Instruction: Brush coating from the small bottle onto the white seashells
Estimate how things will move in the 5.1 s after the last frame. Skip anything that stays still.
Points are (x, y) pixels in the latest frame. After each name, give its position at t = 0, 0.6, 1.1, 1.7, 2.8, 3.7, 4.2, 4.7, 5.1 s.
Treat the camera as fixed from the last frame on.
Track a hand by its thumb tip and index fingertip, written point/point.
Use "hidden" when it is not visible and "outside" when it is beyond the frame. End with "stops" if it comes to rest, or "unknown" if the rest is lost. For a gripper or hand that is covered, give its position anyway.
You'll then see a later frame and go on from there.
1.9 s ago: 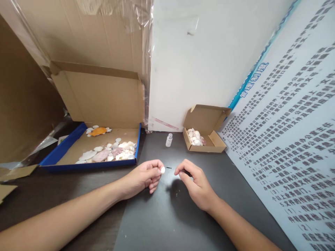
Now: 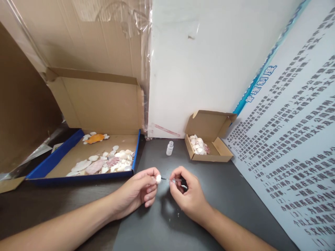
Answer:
black bottle cap with brush: (175, 181) (175, 180) (174, 184) (176, 178) (175, 177) (173, 184) (173, 182) (174, 180) (172, 187)
right hand: (171, 184)/(170, 184) (169, 181)/(170, 184) (168, 184)/(168, 185) (171, 179)/(170, 181) (170, 179)/(170, 181) (168, 186)/(168, 186) (168, 183)/(169, 187) (169, 179)/(170, 185) (166, 187)/(169, 193)

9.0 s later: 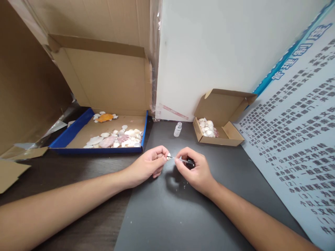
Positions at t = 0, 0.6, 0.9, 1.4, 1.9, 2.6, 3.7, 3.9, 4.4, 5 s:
small white seashell: (169, 156) (168, 157) (168, 156) (168, 157) (168, 157) (168, 157) (159, 149) (158, 148) (158, 149) (154, 147)
left hand: (172, 158)/(167, 158) (170, 158)/(166, 159) (171, 158)/(166, 159) (172, 159)/(167, 160) (171, 160)/(167, 159) (171, 160)/(167, 159) (161, 152)/(159, 152) (160, 156)/(158, 151) (163, 153)/(157, 152) (165, 155)/(156, 151)
right hand: (177, 160)/(178, 163) (176, 158)/(178, 160) (176, 160)/(177, 162) (179, 158)/(180, 161) (178, 161)/(181, 165) (182, 154)/(183, 160) (181, 154)/(182, 162) (181, 154)/(181, 162) (180, 154)/(181, 162) (177, 156)/(179, 163)

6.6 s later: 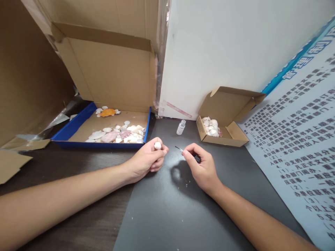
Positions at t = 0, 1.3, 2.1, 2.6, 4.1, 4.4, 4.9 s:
small white seashell: (158, 146) (160, 148) (163, 150) (170, 150) (172, 153) stops
left hand: (168, 154)/(159, 149) (169, 159)/(165, 154) (167, 151)/(165, 154) (172, 153)/(169, 154) (176, 156)/(170, 156) stops
right hand: (185, 151)/(185, 159) (193, 148)/(187, 161) (182, 151)/(188, 159) stops

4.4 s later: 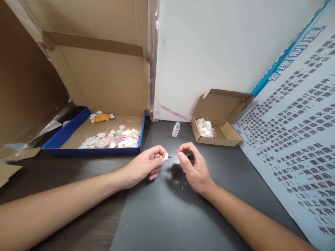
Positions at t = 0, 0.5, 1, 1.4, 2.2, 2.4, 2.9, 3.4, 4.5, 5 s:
right hand: (178, 153)/(179, 157) (178, 153)/(179, 157) (177, 153)/(179, 157) (178, 153)/(178, 157) (178, 154)/(178, 157) (177, 154)/(178, 158) (179, 151)/(184, 160) (176, 154)/(185, 165) (176, 155)/(184, 164) (174, 154)/(183, 162)

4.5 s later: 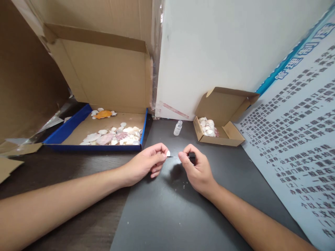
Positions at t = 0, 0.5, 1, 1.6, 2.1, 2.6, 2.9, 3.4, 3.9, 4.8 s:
small white seashell: (168, 153) (168, 154) (167, 153) (164, 149) (163, 150) (163, 150) (163, 151) (163, 150) stops
left hand: (170, 155)/(166, 157) (170, 155)/(166, 157) (169, 153)/(166, 155) (164, 150)/(162, 151) stops
right hand: (179, 153)/(186, 162) (176, 153)/(185, 161) (184, 152)/(183, 158) (175, 160)/(180, 163) (180, 155)/(182, 161) (177, 157)/(180, 161) (177, 158)/(180, 163) (179, 157)/(182, 162) (174, 162)/(179, 164) (175, 161)/(180, 164)

